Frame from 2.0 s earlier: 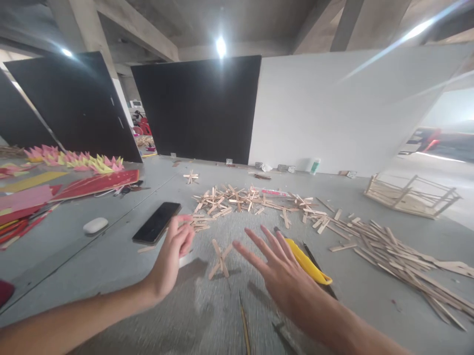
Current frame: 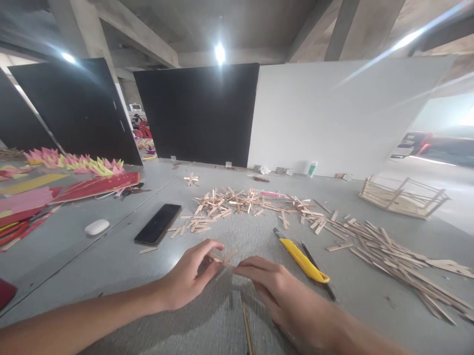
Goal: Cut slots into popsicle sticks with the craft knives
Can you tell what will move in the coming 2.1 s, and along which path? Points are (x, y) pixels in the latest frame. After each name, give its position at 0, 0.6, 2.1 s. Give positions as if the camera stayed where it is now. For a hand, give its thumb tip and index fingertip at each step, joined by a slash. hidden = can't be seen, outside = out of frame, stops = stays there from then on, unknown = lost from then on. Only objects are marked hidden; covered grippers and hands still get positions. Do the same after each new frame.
popsicle stick star: (226, 261) (234, 274) (233, 275)
left hand: (221, 260)/(226, 252) (223, 280)/(230, 252) (220, 274)/(230, 278)
right hand: (258, 282)/(229, 274) (250, 269)/(243, 273) (251, 280)/(231, 261)

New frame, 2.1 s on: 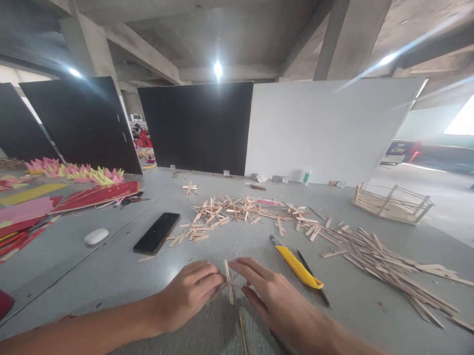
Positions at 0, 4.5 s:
popsicle stick star: (230, 282) (223, 228)
left hand: (217, 281)/(226, 285) (207, 336)/(200, 354)
right hand: (248, 287)/(228, 268) outside

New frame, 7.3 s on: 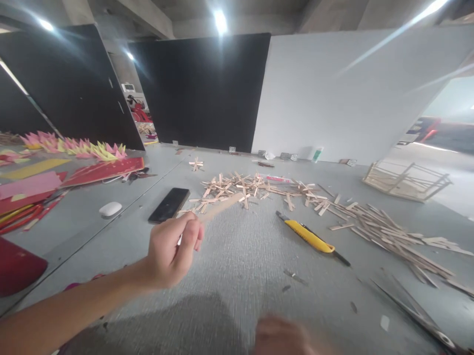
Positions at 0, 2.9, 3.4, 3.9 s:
popsicle stick: (219, 207) (237, 224) (234, 220) (216, 203)
left hand: (193, 222)/(192, 249) (220, 232)/(216, 256) (219, 229)/(216, 252) (209, 208)/(205, 231)

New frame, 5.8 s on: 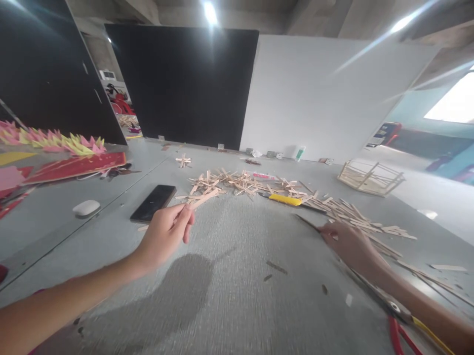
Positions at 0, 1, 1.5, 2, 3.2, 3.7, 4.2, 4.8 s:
popsicle stick: (203, 199) (205, 203) (215, 218) (217, 222) (228, 266) (228, 267) (228, 270) (227, 266)
black craft knife: (313, 207) (313, 207) (313, 207) (313, 207) (309, 208) (315, 194) (287, 215) (282, 228)
slim metal craft knife: (310, 224) (383, 252) (305, 278) (308, 227) (285, 217) stops
left hand: (193, 206)/(190, 228) (195, 207)/(191, 231) (206, 222)/(201, 246) (208, 228)/(208, 241) (221, 253)/(210, 271) (221, 252)/(213, 268) (220, 253)/(213, 265) (219, 265)/(215, 269)
right hand: (317, 226)/(320, 228) (391, 263)/(383, 268) (323, 285)/(313, 285) (320, 234)/(314, 236) (307, 210)/(307, 202) (318, 202)/(320, 197) (294, 210)/(296, 213) (283, 226)/(282, 228)

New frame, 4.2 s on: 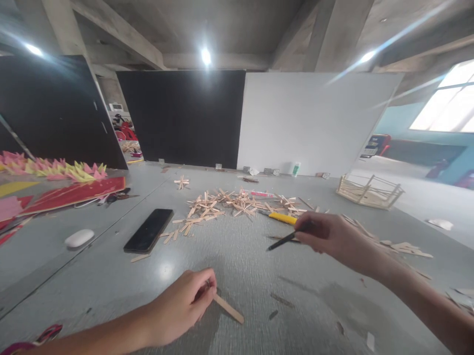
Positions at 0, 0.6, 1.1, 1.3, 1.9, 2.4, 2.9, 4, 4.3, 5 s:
popsicle stick: (227, 308) (227, 302) (227, 302) (227, 302) (233, 319) (223, 321) stops
black craft knife: (287, 238) (284, 253) (284, 253) (284, 251) (293, 292) (261, 294) (266, 301) (262, 297) stops
left hand: (218, 286)/(211, 301) (218, 302)/(214, 307) (214, 306)/(212, 308) (215, 305)/(213, 309) (219, 336)/(227, 315) (216, 331)/(214, 326) (212, 328)/(208, 331) (210, 307)/(211, 313) (215, 320)/(208, 317) (215, 321)/(208, 317)
right hand: (293, 233)/(297, 235) (284, 251)/(283, 253) (277, 259)/(281, 263) (275, 267)/(279, 273) (245, 299)/(260, 310) (224, 301)/(245, 319) (224, 305)/(248, 317) (221, 312)/(247, 323) (221, 311)/(247, 322) (223, 307)/(248, 319)

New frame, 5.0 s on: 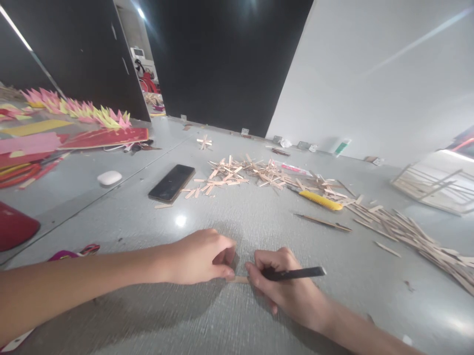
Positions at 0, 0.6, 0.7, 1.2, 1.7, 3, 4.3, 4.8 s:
popsicle stick: (238, 280) (240, 281) (241, 279) (244, 280) (240, 279) (241, 279) (243, 279) (249, 279)
black craft knife: (291, 274) (291, 274) (296, 265) (303, 265) (293, 274) (289, 273) (289, 271) (312, 251)
left hand: (233, 278)/(226, 272) (233, 277)/(227, 272) (233, 278)/(227, 271) (234, 273)/(232, 276) (233, 278)/(228, 279) (234, 278)/(228, 277) (233, 279)/(228, 277) (234, 288)/(228, 280)
right hand: (243, 269)/(269, 286) (243, 268)/(269, 289) (245, 261)/(267, 284) (251, 256)/(266, 273) (244, 266)/(264, 286) (246, 267)/(269, 284) (248, 271)/(273, 286) (257, 238)/(277, 263)

